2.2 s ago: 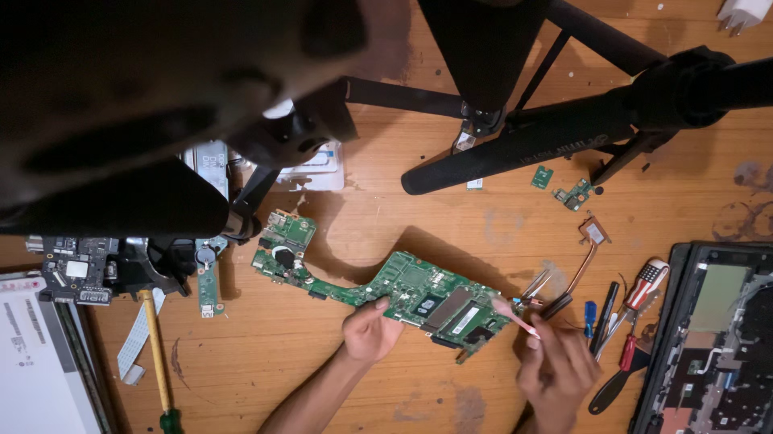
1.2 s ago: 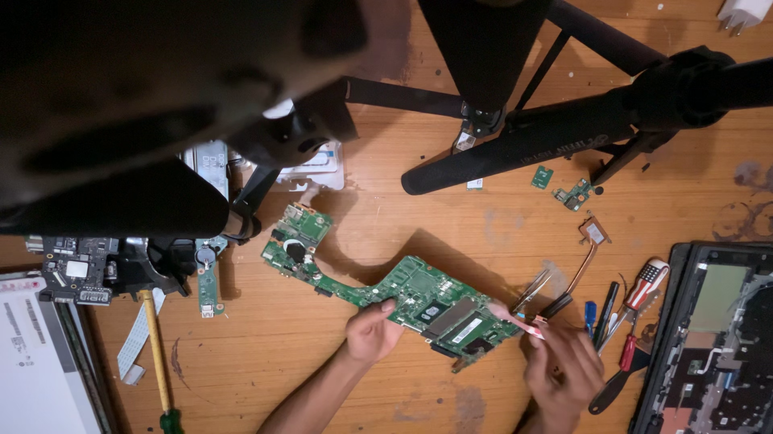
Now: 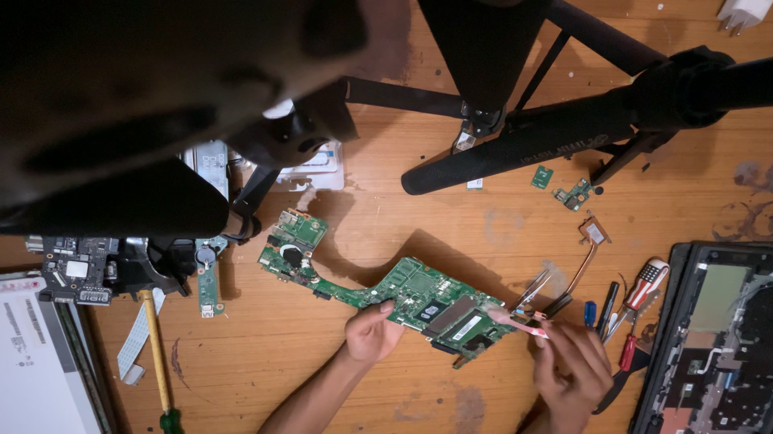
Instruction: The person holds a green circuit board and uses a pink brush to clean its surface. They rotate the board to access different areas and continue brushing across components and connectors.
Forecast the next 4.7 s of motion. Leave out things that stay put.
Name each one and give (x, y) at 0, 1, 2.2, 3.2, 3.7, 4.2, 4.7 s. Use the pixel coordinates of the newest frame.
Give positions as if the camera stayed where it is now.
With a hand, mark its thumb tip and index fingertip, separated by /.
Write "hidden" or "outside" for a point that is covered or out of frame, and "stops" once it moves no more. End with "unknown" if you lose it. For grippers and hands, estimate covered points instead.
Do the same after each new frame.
green circuit board: (408, 297) (416, 306) (422, 313) (422, 314) (418, 308) (412, 299) (411, 295)
pink toothbrush: (539, 333) (514, 370) (531, 373) (513, 366) (528, 348) (549, 327) (537, 335)
left hand: (389, 303)/(413, 278) (405, 320)/(415, 309) (413, 317)/(437, 285) (413, 321)/(439, 291) (406, 314)/(429, 286) (398, 303)/(422, 280) (397, 300)/(417, 278)
right hand: (544, 333)/(549, 319) (510, 370)/(510, 371) (519, 369)/(522, 368) (497, 374)/(499, 367) (522, 353)/(515, 348) (545, 341)/(530, 328) (529, 360)/(516, 336)

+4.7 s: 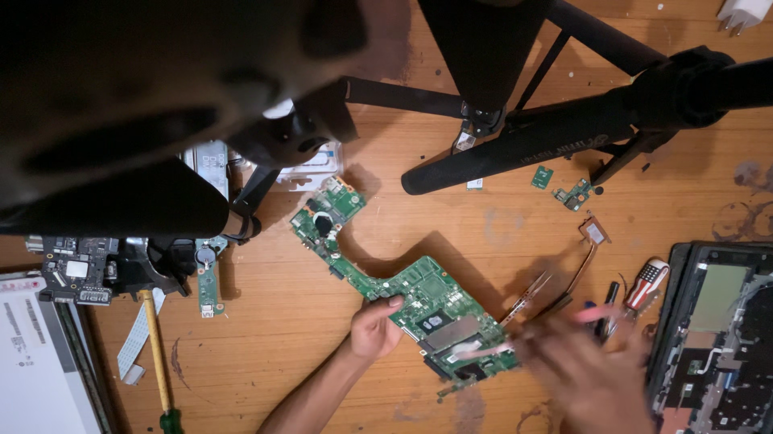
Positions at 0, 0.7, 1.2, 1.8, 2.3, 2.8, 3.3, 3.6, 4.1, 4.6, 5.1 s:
pink toothbrush: (536, 335) (555, 323) (520, 346) (545, 329) (553, 316) (513, 334) (546, 320) (536, 328) (573, 346) (606, 388) (532, 404)
right hand: (528, 361)/(515, 336) (548, 332)/(537, 321) (517, 362)/(504, 346) (558, 343)/(538, 329) (545, 325)/(526, 316) (520, 339)/(503, 330) (537, 339)/(527, 323) (527, 341)/(515, 334) (556, 335)/(567, 339) (608, 371)/(615, 369) (539, 394)/(548, 388)

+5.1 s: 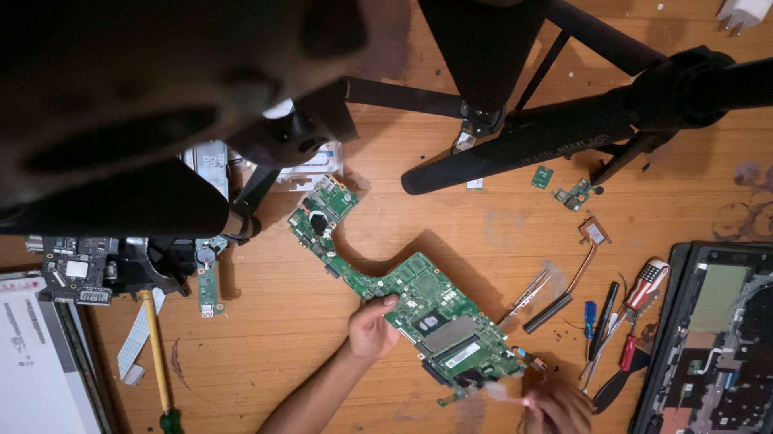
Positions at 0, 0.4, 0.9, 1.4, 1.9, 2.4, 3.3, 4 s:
pink toothbrush: (531, 404) (532, 398) (526, 399) (522, 391) (529, 402) (527, 393) (535, 396) (543, 387)
left hand: (390, 299)/(414, 284) (386, 298)/(405, 278) (386, 299)/(406, 281) (383, 303)/(403, 281) (384, 303)/(401, 277) (400, 321)/(403, 304) (388, 314)/(411, 280) (384, 311)/(407, 285)
right hand: (538, 394)/(547, 388) (527, 395)/(530, 389) (523, 393)/(530, 387) (528, 388)/(530, 384) (529, 397)/(537, 392) (527, 390)/(530, 385) (533, 389)/(538, 383) (544, 384)/(554, 376)

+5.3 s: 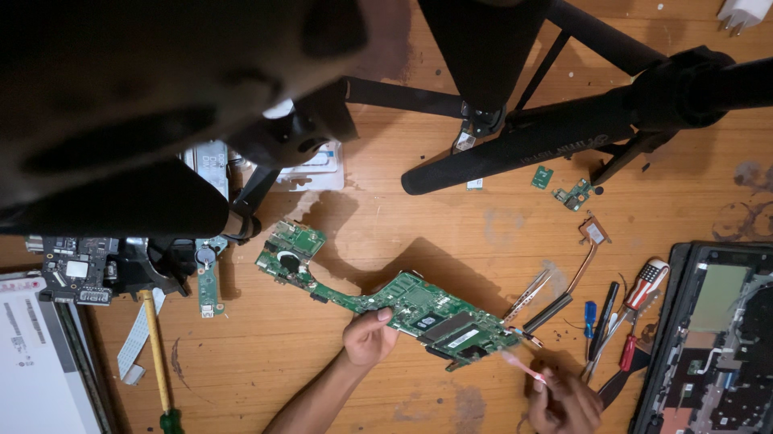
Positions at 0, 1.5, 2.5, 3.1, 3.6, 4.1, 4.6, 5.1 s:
pink toothbrush: (540, 379) (522, 365) stops
metal tweezers: (525, 298) (607, 336) (558, 408) (556, 403) (536, 402) (535, 396) (523, 395) (544, 396)
left hand: (386, 311)/(409, 284) (379, 307)/(400, 281) (374, 300)/(394, 270) (377, 301)/(398, 272) (374, 300)/(393, 274) (374, 299)/(397, 271) stops
right hand: (542, 377)/(544, 367) (604, 341)/(617, 338) (554, 412)/(569, 402) (547, 406)/(546, 393) (538, 413)/(545, 398) (515, 393)/(536, 388) (504, 391)/(524, 386) (562, 391)/(551, 388)

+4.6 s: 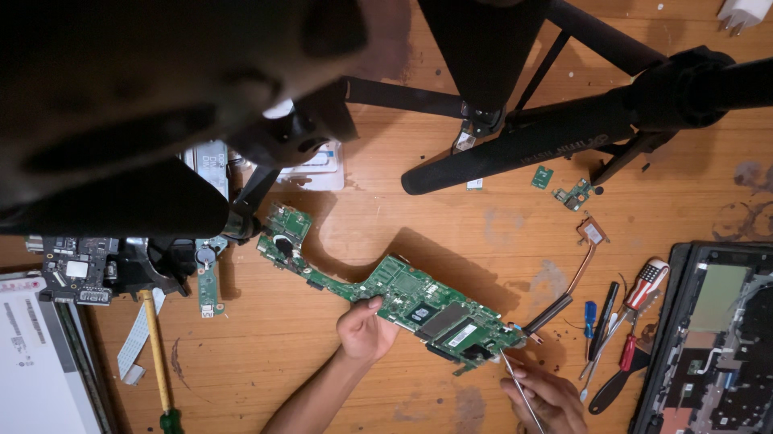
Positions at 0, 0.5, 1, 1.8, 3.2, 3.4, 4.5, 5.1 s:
metal tweezers: (523, 395) (543, 397) (541, 398) (539, 394) (534, 395) (533, 395) (542, 388) (538, 392)
right hand: (503, 392)/(523, 386) (562, 391)/(551, 388) (548, 397)/(546, 390) (528, 387)/(539, 379) (546, 393)/(539, 388) (542, 397)/(538, 389) (525, 378)/(541, 375) (535, 391)/(541, 383)

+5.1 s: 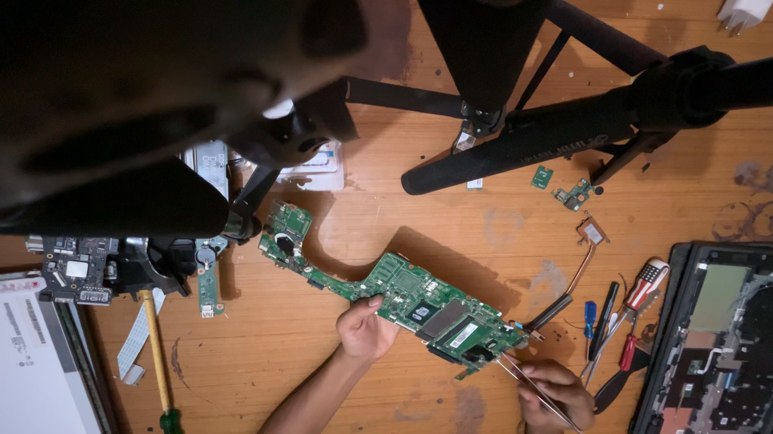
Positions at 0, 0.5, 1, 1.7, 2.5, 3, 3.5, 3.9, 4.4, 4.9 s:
pink toothbrush: (515, 362) (515, 362) (515, 362) (515, 362) (515, 362) (515, 362) (515, 362) (515, 362) (531, 372) (534, 381)
metal tweezers: (539, 392) (537, 394) (531, 393) (534, 389) (540, 388) (539, 388) (543, 384) (574, 367) (506, 297) (506, 297)
right hand: (535, 391)/(541, 383) (553, 385)/(540, 381) (525, 388)/(539, 387) (521, 372)/(539, 377) (527, 376)/(546, 380) (523, 374)/(541, 376) (529, 372)/(537, 365) (548, 346)/(567, 340) (515, 359)/(525, 346) (532, 372)/(538, 362)

